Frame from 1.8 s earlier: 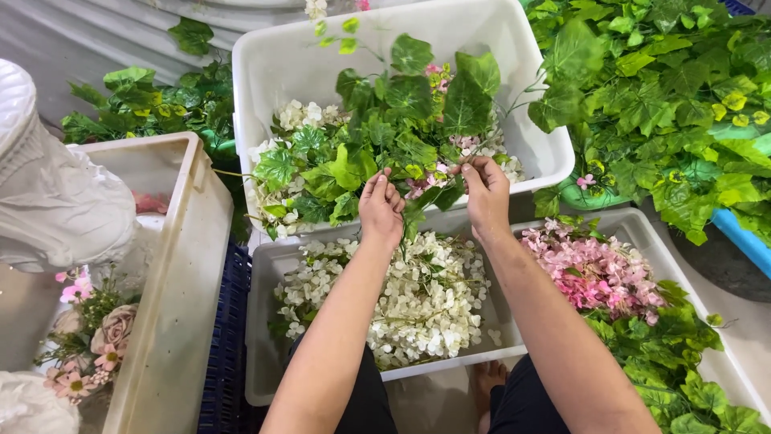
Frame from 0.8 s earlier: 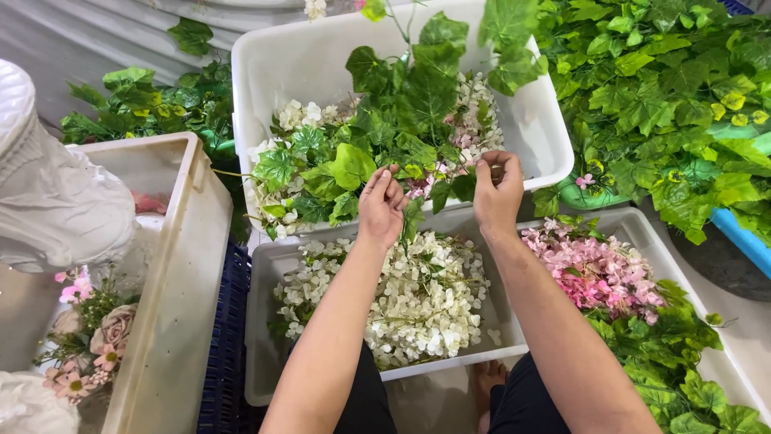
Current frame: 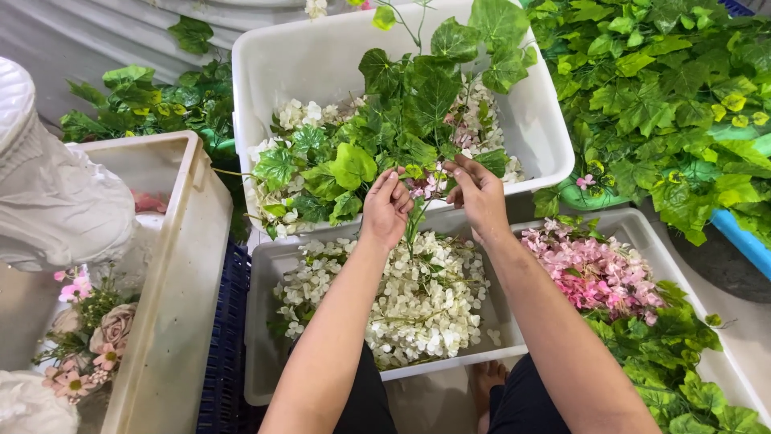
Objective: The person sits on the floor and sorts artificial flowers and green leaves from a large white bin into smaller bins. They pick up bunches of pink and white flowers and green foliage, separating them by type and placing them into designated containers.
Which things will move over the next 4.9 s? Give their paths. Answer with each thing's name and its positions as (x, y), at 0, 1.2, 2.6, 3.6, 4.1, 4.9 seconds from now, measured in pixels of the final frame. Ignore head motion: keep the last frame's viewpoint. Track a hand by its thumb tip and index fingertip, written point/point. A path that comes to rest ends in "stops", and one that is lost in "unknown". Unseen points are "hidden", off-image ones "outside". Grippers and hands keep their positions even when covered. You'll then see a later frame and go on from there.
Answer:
green artificial ivy sprig: (436, 84) (481, 69) (464, 84) (498, 107) stops
left hand: (395, 173)/(401, 169) (403, 172)/(408, 177) (417, 186)/(419, 188) (436, 205)/(432, 203) stops
right hand: (458, 171)/(457, 156) (420, 207)/(415, 210) (502, 147)/(495, 156) (539, 153)/(543, 151) (550, 154)/(551, 160) (562, 151)/(562, 161)

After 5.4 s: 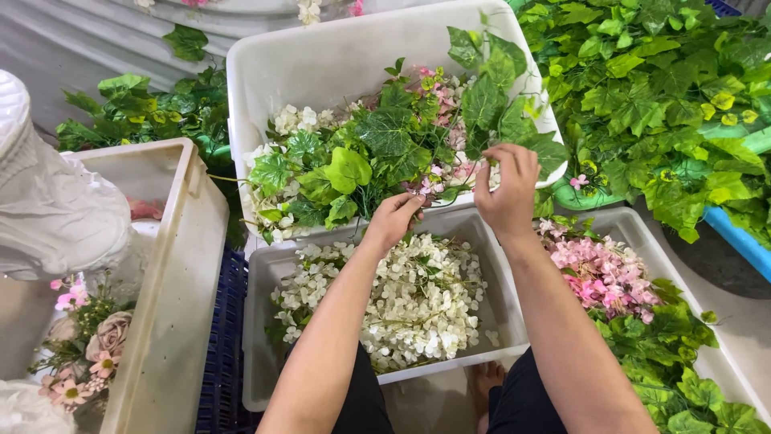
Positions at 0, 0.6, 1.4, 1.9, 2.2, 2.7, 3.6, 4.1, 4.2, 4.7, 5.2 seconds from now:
green artificial ivy sprig: (492, 111) (501, 121) (514, 125) (489, 106) (473, 97) (470, 90) (469, 91) (464, 93) (464, 93) (484, 99) (627, 152)
left hand: (423, 197)/(426, 205) (420, 200)/(431, 205) (429, 202)/(436, 212) (411, 192)/(423, 200) (402, 186)/(418, 191) (405, 188)/(416, 185) (405, 187)/(413, 185) (403, 189)/(409, 184) (404, 187)/(410, 183) (431, 199)/(421, 183) (540, 246)/(535, 217)
right hand: (486, 162)/(479, 154) (323, 328)/(315, 326) (444, 176)/(451, 149) (430, 189)/(426, 176) (436, 183)/(432, 174) (444, 175)/(439, 170) (443, 173)/(439, 171) (441, 176)/(439, 174) (438, 180)/(436, 175) (454, 181)/(452, 177) (592, 227)/(584, 217)

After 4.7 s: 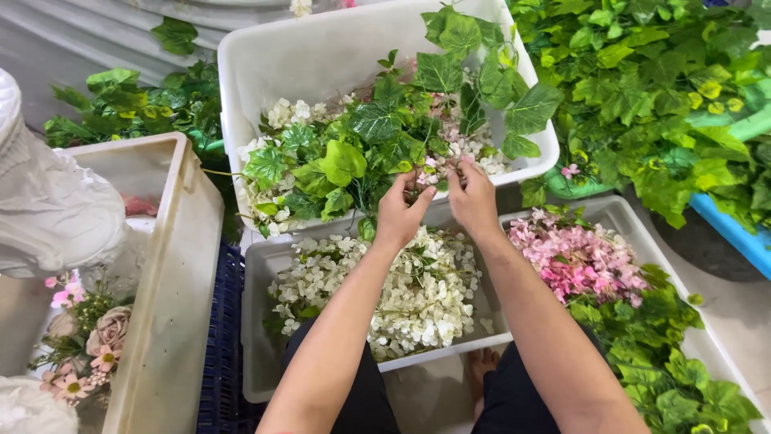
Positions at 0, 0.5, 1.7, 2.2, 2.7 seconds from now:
green artificial ivy sprig: (479, 89) (618, 140) (690, 396) (679, 391) (656, 387)
left hand: (428, 189)/(418, 174) (535, 232)/(530, 205) (618, 350)/(630, 337) (604, 366)/(619, 345) (580, 385)/(603, 360)
right hand: (450, 170)/(448, 167) (585, 214)/(577, 204) (641, 382)/(634, 379) (702, 386)/(709, 382) (657, 408)/(687, 422)

